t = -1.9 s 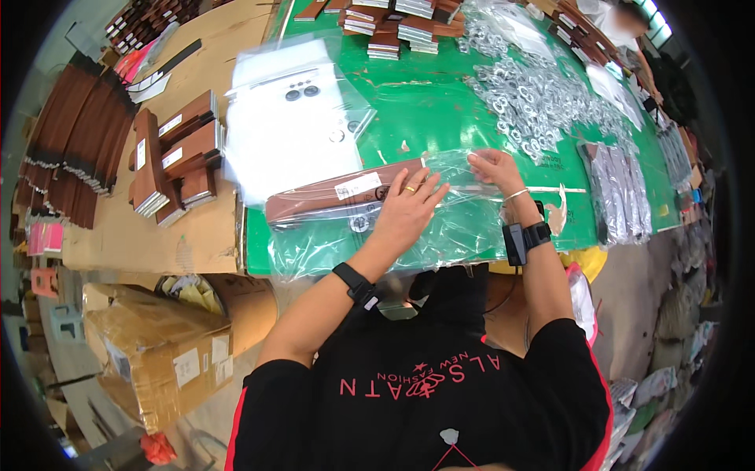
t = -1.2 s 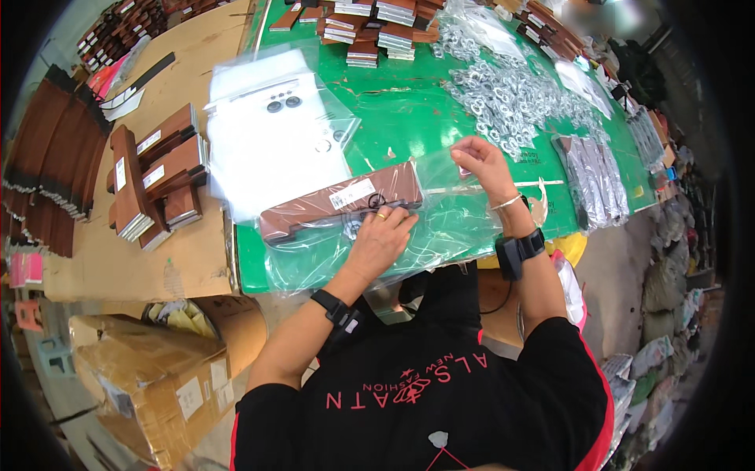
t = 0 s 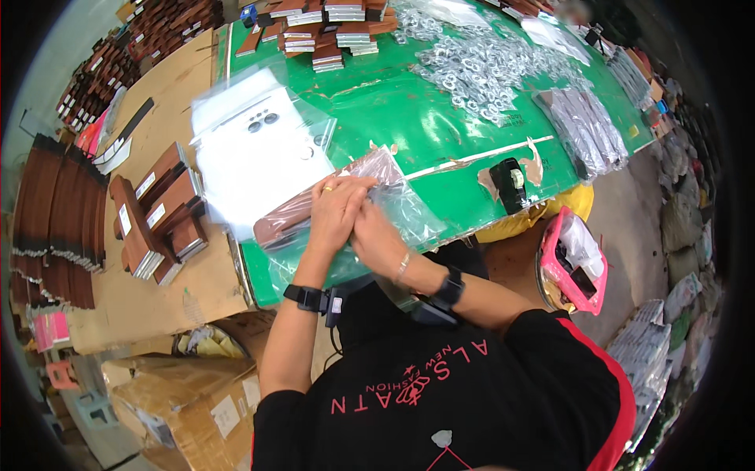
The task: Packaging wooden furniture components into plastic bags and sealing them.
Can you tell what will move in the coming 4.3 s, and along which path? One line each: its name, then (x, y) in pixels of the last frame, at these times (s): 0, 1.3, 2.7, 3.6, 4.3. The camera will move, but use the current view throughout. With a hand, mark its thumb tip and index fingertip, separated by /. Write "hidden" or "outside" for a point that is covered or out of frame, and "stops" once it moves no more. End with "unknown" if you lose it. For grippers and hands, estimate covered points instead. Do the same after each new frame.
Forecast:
left hand: (362, 191)/(371, 185) (359, 219)/(366, 187) (373, 225)/(380, 209) (258, 264)/(259, 248) (410, 200)/(391, 158)
right hand: (350, 230)/(344, 207) (428, 241)/(410, 233) (400, 191)/(391, 184) (410, 184)/(392, 173) (417, 165)/(409, 152)

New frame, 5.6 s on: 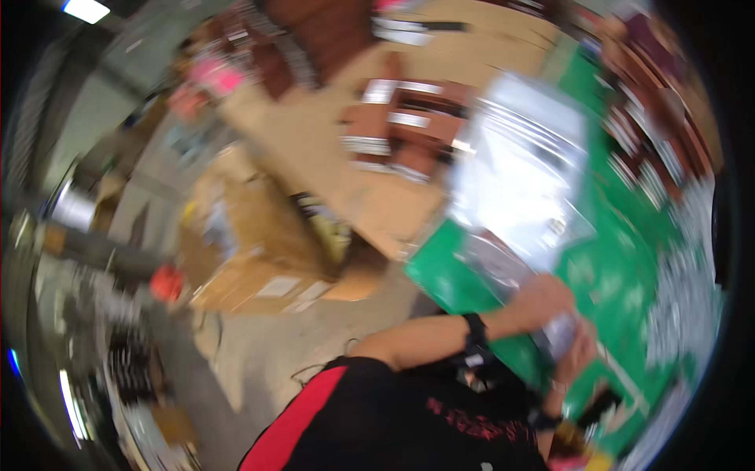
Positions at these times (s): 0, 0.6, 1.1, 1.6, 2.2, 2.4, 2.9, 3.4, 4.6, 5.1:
brown wooden slats in clear plastic bag: (521, 288) (518, 287) (526, 283) (536, 302) (535, 313) (528, 314) (529, 310) (552, 347) (564, 355) (561, 359)
left hand: (560, 306)/(558, 305) (563, 299)/(547, 290) (572, 301)/(558, 293) (573, 317)/(567, 304) (565, 343)/(583, 319) (551, 344)/(569, 315) (543, 331)/(569, 336) (567, 363)/(585, 364) (580, 367)/(596, 367) (579, 369)/(594, 369)
right hand: (579, 327)/(572, 320) (568, 299)/(563, 301) (584, 301)/(577, 303) (583, 317)/(578, 322) (576, 337)/(591, 316) (572, 340)/(586, 320) (573, 336)/(586, 312) (584, 405)/(605, 408) (569, 425)/(574, 421) (578, 405)/(575, 404)

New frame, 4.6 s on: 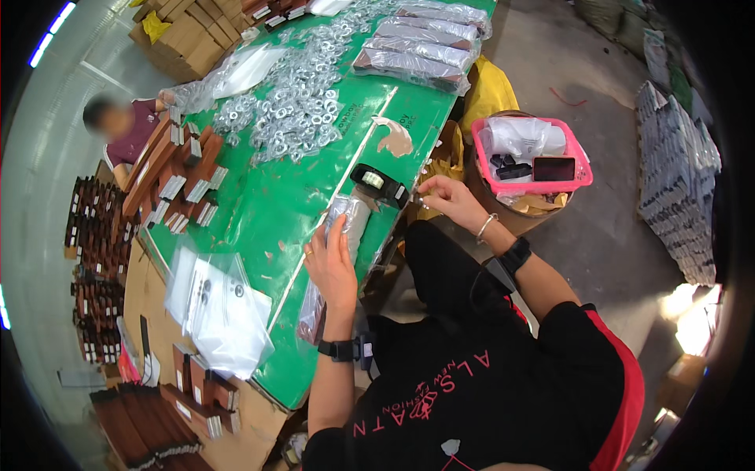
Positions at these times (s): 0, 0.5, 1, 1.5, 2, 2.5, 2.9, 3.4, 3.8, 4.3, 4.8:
brown wooden slats in clear plastic bag: (330, 267) (335, 269) (333, 269) (344, 277) (340, 275) (335, 271) (324, 258) (330, 266) (318, 279) stops
left hand: (345, 238)/(341, 219) (345, 239)/(342, 221) (352, 239)/(349, 220) (361, 243)/(365, 217) (359, 242)/(360, 214) (351, 234)/(342, 220) (334, 228)/(327, 214) (350, 231)/(341, 216) (330, 267)/(284, 254) (309, 330)/(305, 330) (271, 317)/(281, 315)
right hand: (424, 202)/(422, 195) (407, 196)/(410, 198) (400, 222)/(404, 223) (354, 204)/(360, 200) (363, 211)/(367, 202) (373, 216)/(374, 204) (352, 205)/(359, 198) (360, 219)/(341, 196) (358, 229)/(318, 216) (344, 221)/(319, 213) (347, 230)/(321, 222)

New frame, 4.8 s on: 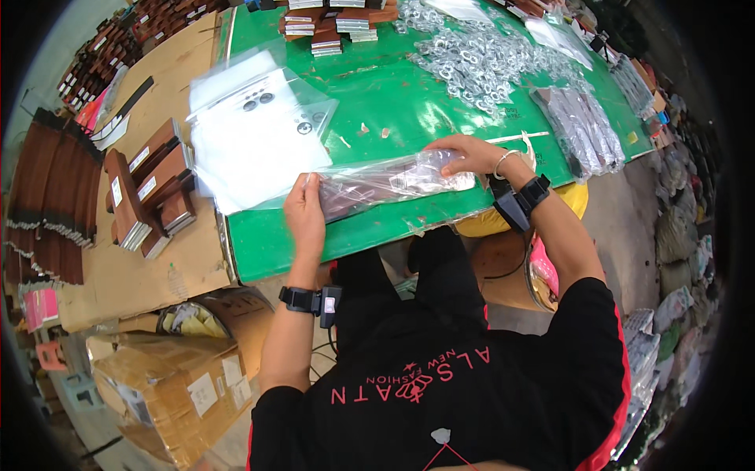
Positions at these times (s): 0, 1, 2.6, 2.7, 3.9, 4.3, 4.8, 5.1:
brown wooden slats in clear plastic bag: (389, 184) (392, 186) (394, 185) (393, 184) (413, 191) stops
left hand: (314, 177)/(320, 185) (313, 177)/(321, 184) (379, 176)/(380, 173) (378, 178)/(382, 172) (400, 209)/(401, 186) (400, 208)/(400, 185) (396, 211)/(396, 190) (402, 209)/(402, 186)
right hand: (444, 177)/(427, 151) (409, 162)/(418, 164) (405, 170)/(414, 163) (405, 170)/(414, 164) (495, 178)/(509, 173) (513, 222)/(515, 216) (498, 205)/(496, 208) (491, 212)/(493, 216)

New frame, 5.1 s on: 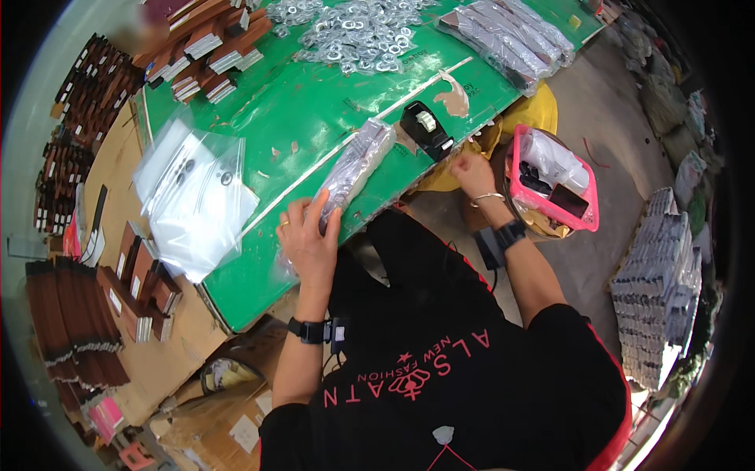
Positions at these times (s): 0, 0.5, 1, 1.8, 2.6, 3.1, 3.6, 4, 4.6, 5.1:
brown wooden slats in clear plastic bag: (340, 188) (353, 208) (353, 208) (347, 197) (343, 205) (324, 184) (307, 177) (320, 174) stops
left hand: (338, 214)/(326, 193) (366, 223)/(359, 203) (365, 219)/(358, 212) (352, 216)/(335, 202) (303, 260)/(277, 249) (298, 211)/(301, 215) (316, 241)/(311, 237) (299, 250)/(301, 254) stops
right hand: (446, 166)/(451, 169) (353, 187)/(366, 188) (361, 193)/(375, 191) (363, 204)/(376, 199) (364, 209)/(332, 184) (364, 144)/(335, 130) (381, 160)/(362, 142) (480, 148)/(485, 131) (435, 132)/(447, 117) (462, 159)/(461, 153)

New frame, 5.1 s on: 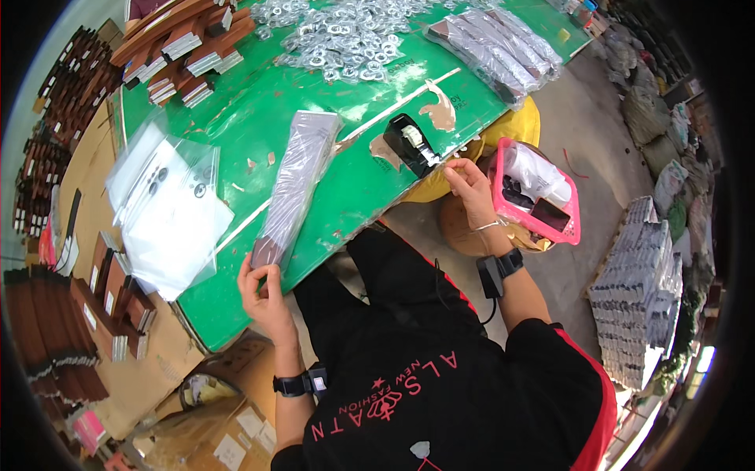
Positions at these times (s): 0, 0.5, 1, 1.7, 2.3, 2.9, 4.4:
brown wooden slats in clear plastic bag: (295, 188) (295, 185) (295, 188) (294, 188) (287, 195) (290, 195) (271, 198)
left hand: (272, 267)/(273, 270) (274, 263)/(270, 268) (272, 266)/(267, 269) (279, 261)/(268, 260) (288, 257)/(247, 253) (287, 259)/(258, 242) (255, 269)/(269, 259)
right hand: (445, 173)/(444, 167) (435, 171)/(438, 177) (438, 170)/(442, 175) (306, 204)/(311, 210) (270, 238)/(283, 238) (301, 255)/(307, 243) (289, 264)/(286, 239)

